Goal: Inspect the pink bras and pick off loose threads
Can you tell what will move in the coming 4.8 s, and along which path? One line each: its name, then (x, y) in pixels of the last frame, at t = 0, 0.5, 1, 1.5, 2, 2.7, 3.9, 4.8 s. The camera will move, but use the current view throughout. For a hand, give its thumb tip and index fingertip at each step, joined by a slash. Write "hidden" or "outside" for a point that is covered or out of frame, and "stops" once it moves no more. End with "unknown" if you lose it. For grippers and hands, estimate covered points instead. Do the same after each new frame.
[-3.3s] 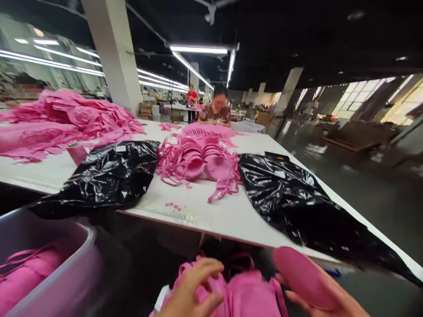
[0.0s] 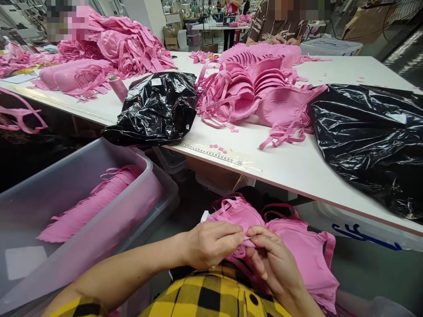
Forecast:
pink bra: (268, 242) (268, 242) (268, 242) (259, 245) (264, 243) (262, 238) (261, 242) (263, 237)
pink foam bra pad: (243, 243) (232, 244) (221, 247) (227, 215) (221, 223) (219, 216) hidden hidden
left hand: (240, 251)/(249, 241) (233, 243)/(238, 243) (231, 251)/(233, 252) (225, 217)/(228, 214) (218, 223)/(224, 225) (212, 218)/(224, 218) (224, 232)/(231, 236) (226, 228)/(231, 228)
right hand: (248, 236)/(245, 236) (242, 245)/(235, 238) (230, 252)/(221, 244) (212, 239)/(199, 236) (231, 221)/(225, 222) (235, 224)/(229, 228) (236, 223)/(234, 224) (234, 230)/(232, 231)

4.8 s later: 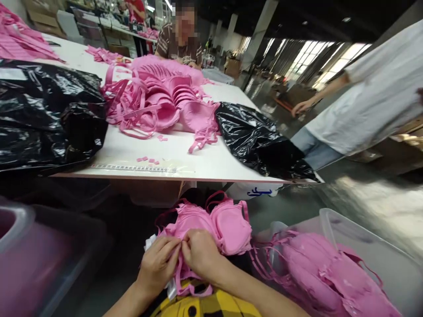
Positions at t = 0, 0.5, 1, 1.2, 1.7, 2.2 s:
left hand: (177, 246)/(182, 242) (168, 248)/(176, 243) (173, 244)/(180, 241) (179, 245)/(181, 240) (178, 246)/(183, 247) (179, 240)/(182, 239)
right hand: (186, 242)/(184, 245) (181, 246)/(177, 249) (183, 245)/(180, 251) (188, 241)/(186, 250) (178, 228)/(183, 235) (186, 229)/(184, 234)

